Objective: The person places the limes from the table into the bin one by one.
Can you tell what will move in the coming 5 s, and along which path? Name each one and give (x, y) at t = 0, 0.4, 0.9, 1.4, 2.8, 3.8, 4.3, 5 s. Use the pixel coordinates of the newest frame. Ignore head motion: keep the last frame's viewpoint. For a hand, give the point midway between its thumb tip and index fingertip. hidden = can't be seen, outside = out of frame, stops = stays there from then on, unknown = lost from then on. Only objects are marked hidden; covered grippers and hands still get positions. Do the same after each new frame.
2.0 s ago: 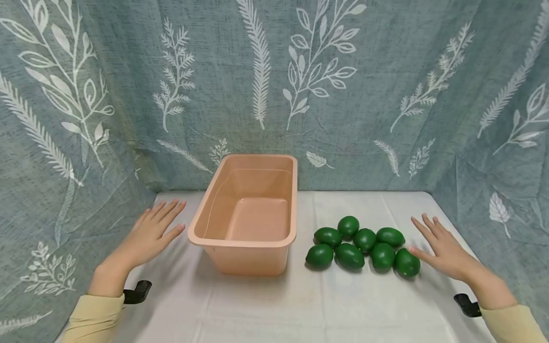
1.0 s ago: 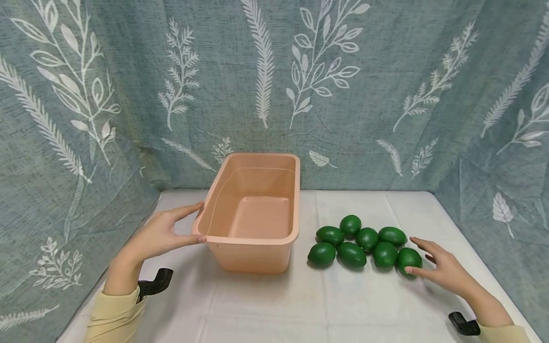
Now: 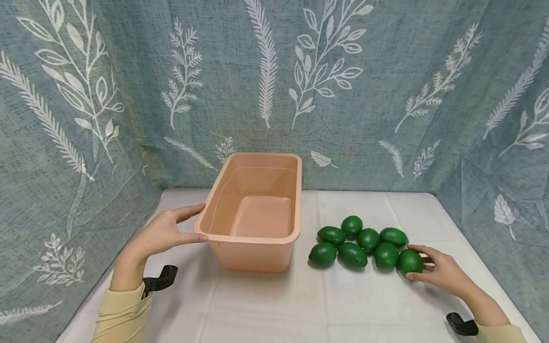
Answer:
green lime: (410, 263) (414, 257) (404, 234) (378, 211) (296, 184) hidden hidden hidden
right hand: (390, 256) (394, 251) (385, 230) (361, 208) (280, 183) (272, 180) (311, 188) (354, 207)

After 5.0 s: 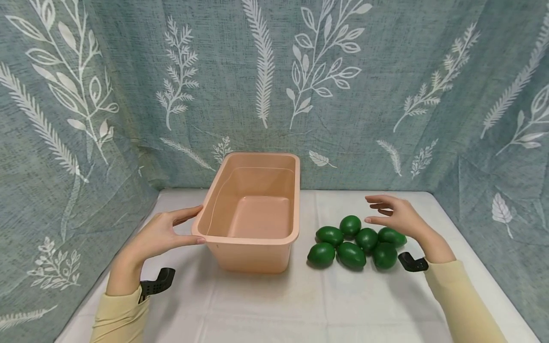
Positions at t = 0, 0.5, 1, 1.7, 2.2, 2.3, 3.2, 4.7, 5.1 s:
green lime: (392, 237) (392, 237) (392, 237) (391, 237) (393, 231) (393, 229) (366, 198) (277, 186) (254, 232)
right hand: (352, 208) (370, 218) (376, 228) (374, 230) (377, 224) (377, 222) (350, 194) (262, 184) (252, 180)

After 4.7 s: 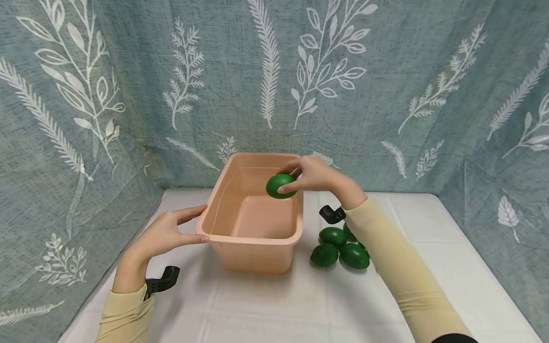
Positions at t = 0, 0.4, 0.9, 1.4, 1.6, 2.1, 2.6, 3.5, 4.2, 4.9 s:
green lime: (281, 186) (260, 232) stops
green lime: (389, 259) (389, 259) (389, 259) (389, 259) (389, 259) (389, 259) (389, 259) (390, 259) (396, 258) (404, 250)
right hand: (266, 184) (257, 180) (288, 184) (325, 195) (336, 202) (359, 219) (374, 237) (373, 251) (379, 249) (387, 243)

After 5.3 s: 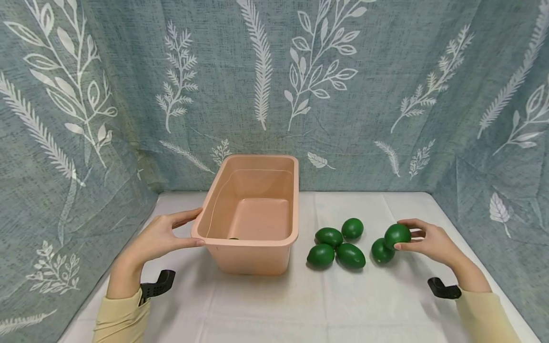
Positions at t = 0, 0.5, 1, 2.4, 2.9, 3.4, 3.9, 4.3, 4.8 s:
green lime: (397, 237) (352, 187) (302, 174) (280, 212) stops
right hand: (381, 230) (338, 185) (291, 172) (258, 177) (296, 185) (327, 200) (348, 214) (360, 227) (367, 240)

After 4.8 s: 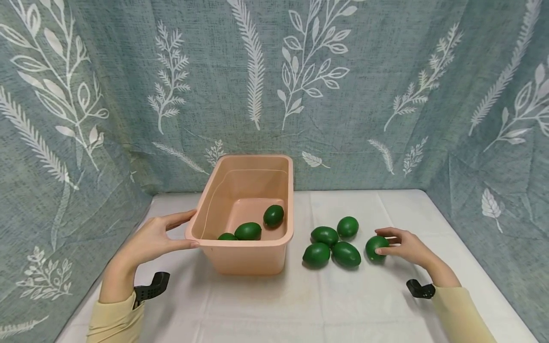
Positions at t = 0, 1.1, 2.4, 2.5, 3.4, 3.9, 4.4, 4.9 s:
green lime: (377, 249) (378, 241) (341, 197) (338, 195) (302, 174) (279, 172) (254, 174) (264, 205)
right hand: (362, 237) (361, 234) (325, 193) (322, 191) (286, 172) (263, 169) (244, 167) (263, 167)

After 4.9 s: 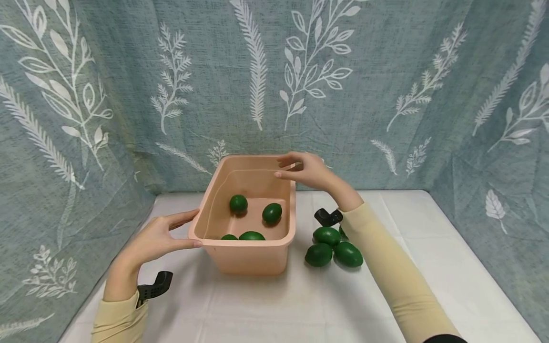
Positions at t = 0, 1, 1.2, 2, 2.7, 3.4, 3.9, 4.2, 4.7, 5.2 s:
green lime: (347, 254) (347, 254) (347, 254) (347, 254) (347, 254) (352, 255) (358, 248) (355, 236) (342, 215) (320, 197)
right hand: (265, 167) (319, 198) (325, 205) (341, 241) (336, 249) (341, 251) (346, 244) (343, 233) (331, 213) (311, 197)

